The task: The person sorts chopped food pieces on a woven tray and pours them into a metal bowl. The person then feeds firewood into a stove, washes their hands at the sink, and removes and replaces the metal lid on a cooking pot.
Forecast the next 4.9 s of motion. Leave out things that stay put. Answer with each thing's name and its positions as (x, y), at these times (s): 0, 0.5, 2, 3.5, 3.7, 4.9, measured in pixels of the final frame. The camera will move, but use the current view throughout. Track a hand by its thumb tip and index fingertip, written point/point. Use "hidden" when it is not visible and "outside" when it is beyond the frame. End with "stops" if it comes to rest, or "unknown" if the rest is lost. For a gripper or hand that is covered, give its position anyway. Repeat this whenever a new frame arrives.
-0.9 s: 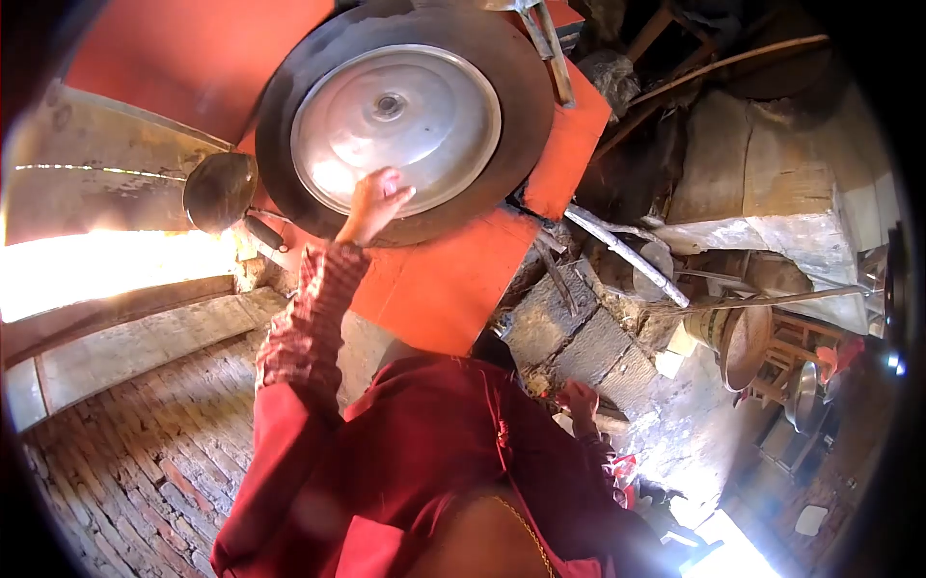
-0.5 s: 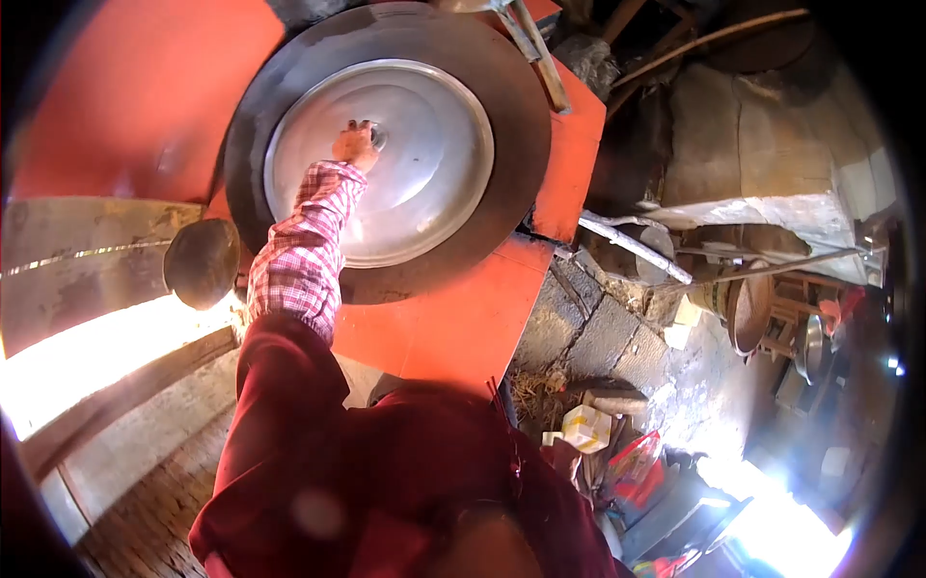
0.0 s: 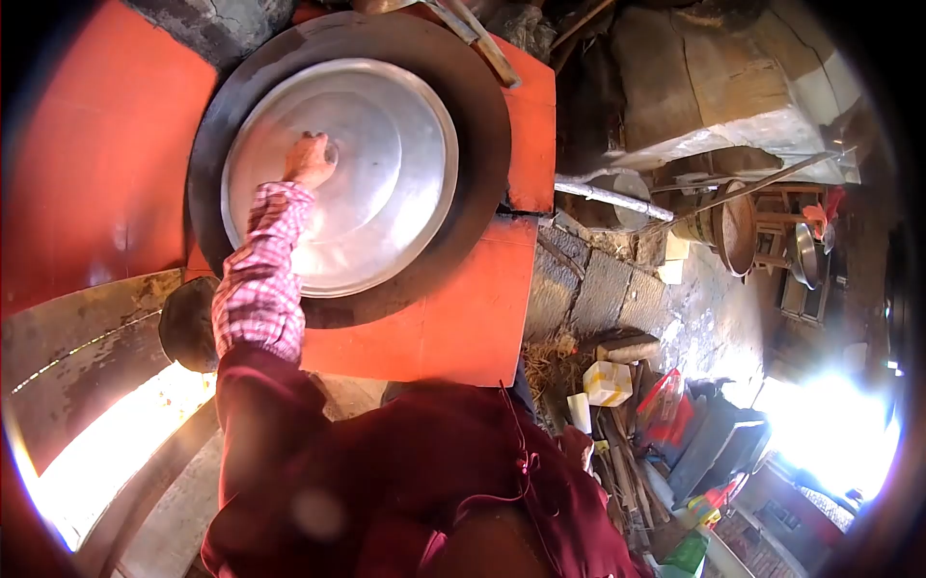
large round metal pot lid: (342, 173) (153, 142) (767, 269) (790, 395) (779, 408) (744, 435)
left hand: (331, 148)/(322, 145) (92, 142)/(92, 122) (784, 240)/(793, 225) (791, 392)/(792, 395) (777, 415)/(776, 415) (739, 445)/(738, 448)
right hand: (564, 431)/(561, 442) (581, 393)/(574, 400) (620, 447)/(614, 445) (716, 430)/(713, 426) (713, 416)/(710, 412) (746, 390)/(746, 384)

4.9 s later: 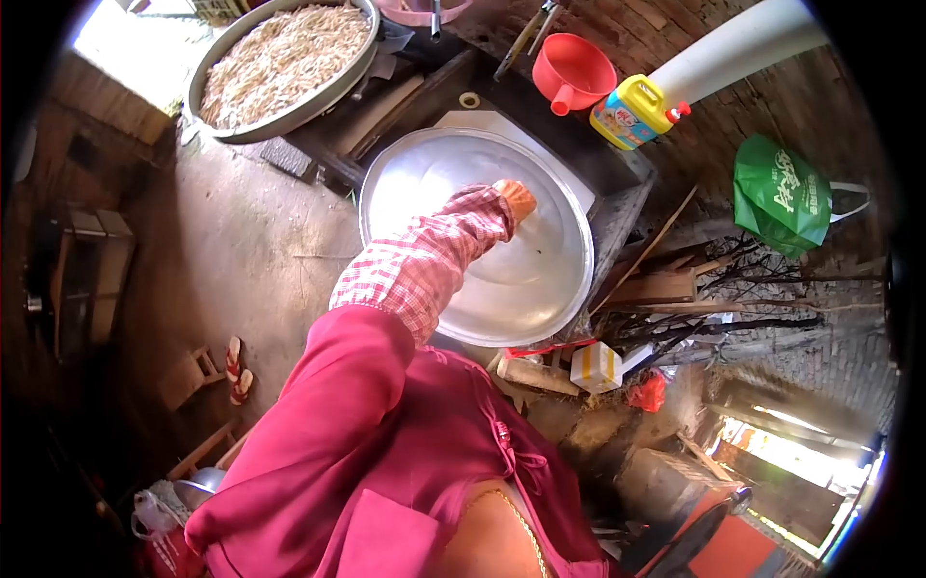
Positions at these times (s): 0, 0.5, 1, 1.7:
large round metal pot lid: (485, 234) (486, 212) (479, 205) (447, 176)
left hand: (517, 224)/(513, 209) (518, 209)/(514, 194) (509, 197)/(512, 192) (216, 108)/(214, 110)
right hand: (544, 428)/(536, 432) (549, 403)/(539, 406) (492, 370)/(482, 373) (391, 266)/(394, 261)

